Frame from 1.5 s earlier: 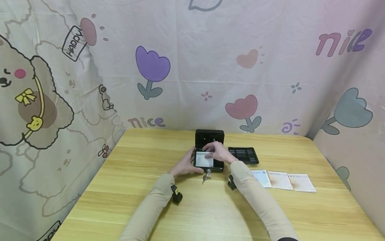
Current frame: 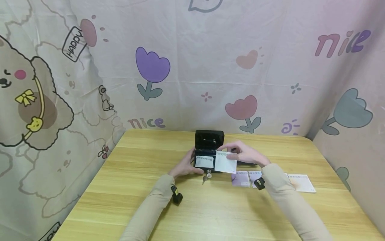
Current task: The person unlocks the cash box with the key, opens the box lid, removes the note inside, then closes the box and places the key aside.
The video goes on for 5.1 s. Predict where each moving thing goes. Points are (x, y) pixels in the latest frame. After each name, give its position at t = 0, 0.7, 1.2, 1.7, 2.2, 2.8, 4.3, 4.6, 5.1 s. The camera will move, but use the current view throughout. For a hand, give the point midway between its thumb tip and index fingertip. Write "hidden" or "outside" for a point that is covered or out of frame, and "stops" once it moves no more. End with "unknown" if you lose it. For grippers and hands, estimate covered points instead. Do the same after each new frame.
pale green folded banknote: (226, 162) (243, 182) (248, 195) (246, 197) (245, 199) stops
right hand: (220, 155) (236, 176) (240, 189) (241, 192) (247, 192) (248, 192) (240, 175) (231, 168) (216, 159)

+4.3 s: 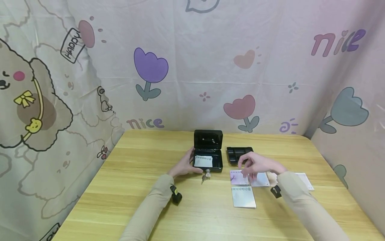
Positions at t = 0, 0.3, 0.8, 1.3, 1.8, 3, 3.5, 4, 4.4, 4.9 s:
right hand: (239, 174) (230, 167) (215, 159) (204, 158) (200, 158) stops

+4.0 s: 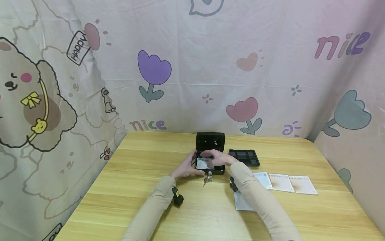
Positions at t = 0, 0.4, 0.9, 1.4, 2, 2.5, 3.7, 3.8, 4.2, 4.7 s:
pale green folded banknote: (205, 163) (205, 163) (205, 163) (205, 163) (206, 162) (208, 162) (229, 167) (234, 170) (251, 181) (267, 190)
right hand: (201, 162) (200, 162) (200, 161) (199, 160) (199, 158) (201, 158) (225, 160) (229, 163) (246, 173) (260, 182)

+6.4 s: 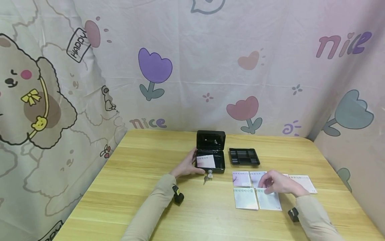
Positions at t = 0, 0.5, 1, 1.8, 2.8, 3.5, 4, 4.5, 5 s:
right hand: (260, 194) (260, 195) (260, 195) (245, 175) (200, 159) (198, 161) (198, 159) (199, 155) (200, 155)

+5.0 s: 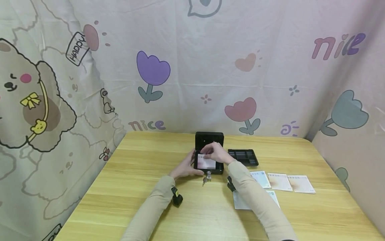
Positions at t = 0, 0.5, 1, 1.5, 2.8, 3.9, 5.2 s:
pink folded banknote: (206, 161) (208, 160) (217, 160) (240, 173) (292, 198) (290, 201) (289, 203)
right hand: (199, 156) (202, 153) (212, 151) (234, 164) (280, 188) (280, 190) (274, 172)

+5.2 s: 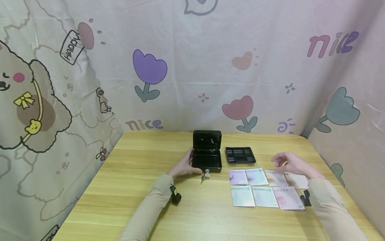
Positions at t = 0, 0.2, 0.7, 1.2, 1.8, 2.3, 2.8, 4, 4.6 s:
right hand: (271, 169) (269, 166) (261, 159) (251, 157) (242, 155) (237, 157) (238, 158) (240, 156) (234, 158)

